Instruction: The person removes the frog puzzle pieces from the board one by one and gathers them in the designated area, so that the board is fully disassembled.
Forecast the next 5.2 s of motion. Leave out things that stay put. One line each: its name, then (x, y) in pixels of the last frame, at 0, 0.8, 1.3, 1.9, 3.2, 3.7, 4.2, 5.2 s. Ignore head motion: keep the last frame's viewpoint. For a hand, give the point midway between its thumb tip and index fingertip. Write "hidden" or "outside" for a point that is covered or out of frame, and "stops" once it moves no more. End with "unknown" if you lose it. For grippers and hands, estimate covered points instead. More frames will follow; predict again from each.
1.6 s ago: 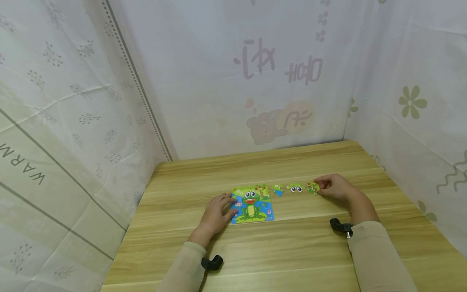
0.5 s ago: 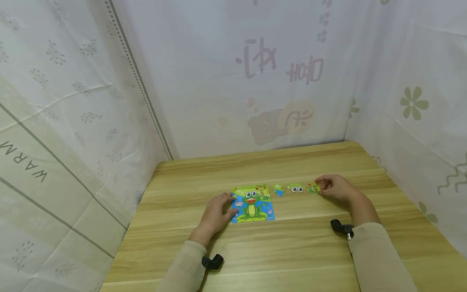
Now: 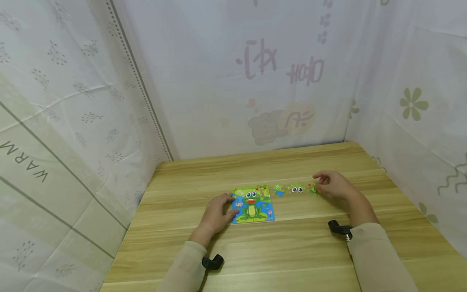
right hand: (312, 183) (280, 184) (266, 187) (254, 194) (240, 205) (238, 205) (238, 206) (239, 202)

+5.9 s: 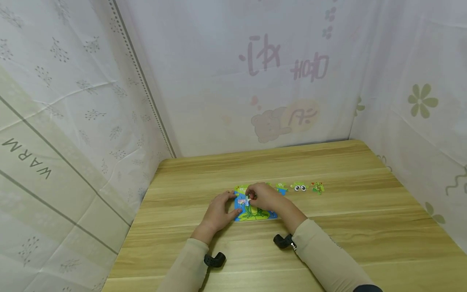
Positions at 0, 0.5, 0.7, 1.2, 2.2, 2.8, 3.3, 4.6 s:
blue puzzle piece with pink lotus: (243, 200) (243, 201) (243, 200) (244, 200) (260, 201) (273, 201) (282, 201) (284, 202)
right hand: (243, 200) (244, 200) (244, 200) (246, 200) (261, 201) (275, 200) (284, 201) (286, 203)

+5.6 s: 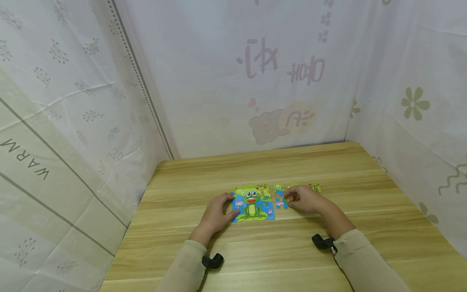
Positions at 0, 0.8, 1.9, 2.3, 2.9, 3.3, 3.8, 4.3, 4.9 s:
right hand: (283, 204) (279, 199) (258, 197) (252, 199) (250, 203) stops

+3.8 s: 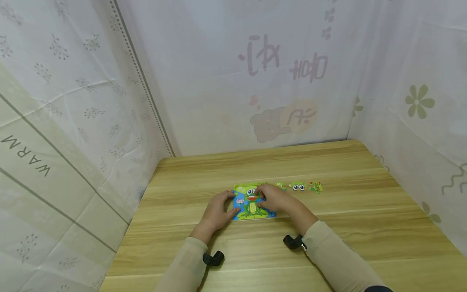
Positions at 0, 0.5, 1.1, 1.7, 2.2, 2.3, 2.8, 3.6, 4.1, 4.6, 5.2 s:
puzzle piece with frog's red mouth: (252, 200) (253, 200) (252, 200) (253, 199) (253, 199) (253, 198) (254, 198) (259, 198) (268, 198) (281, 198) (295, 199)
right hand: (251, 202) (251, 202) (251, 201) (251, 197) (252, 197) (252, 197) (254, 197) (259, 198) (268, 198) (280, 197) (294, 198)

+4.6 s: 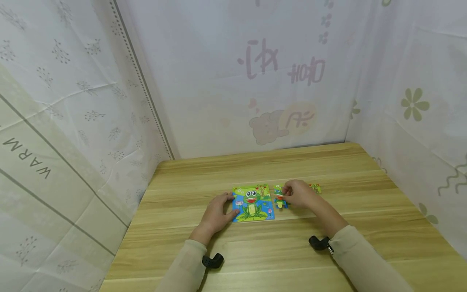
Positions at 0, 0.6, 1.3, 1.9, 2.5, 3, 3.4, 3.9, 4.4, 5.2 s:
puzzle piece with frog's red mouth: (280, 200) (294, 200) (301, 203) (302, 203) (302, 203) (302, 202) (302, 198) stops
right hand: (279, 199) (293, 200) (299, 202) (300, 202) (302, 201) (301, 200) (299, 198) (292, 194) (273, 196) (257, 203)

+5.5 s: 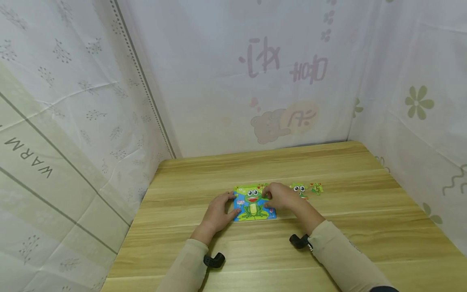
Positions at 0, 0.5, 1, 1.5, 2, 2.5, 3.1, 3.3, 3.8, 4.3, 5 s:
blue and green edge puzzle piece: (266, 200) (266, 200) (266, 200) (266, 199) (266, 199) (267, 199) (266, 200) (266, 200) (265, 199) (267, 198) (275, 198)
right hand: (258, 204) (259, 203) (260, 202) (261, 200) (261, 200) (261, 199) (261, 196) (261, 197) (262, 196) (265, 193) (274, 192)

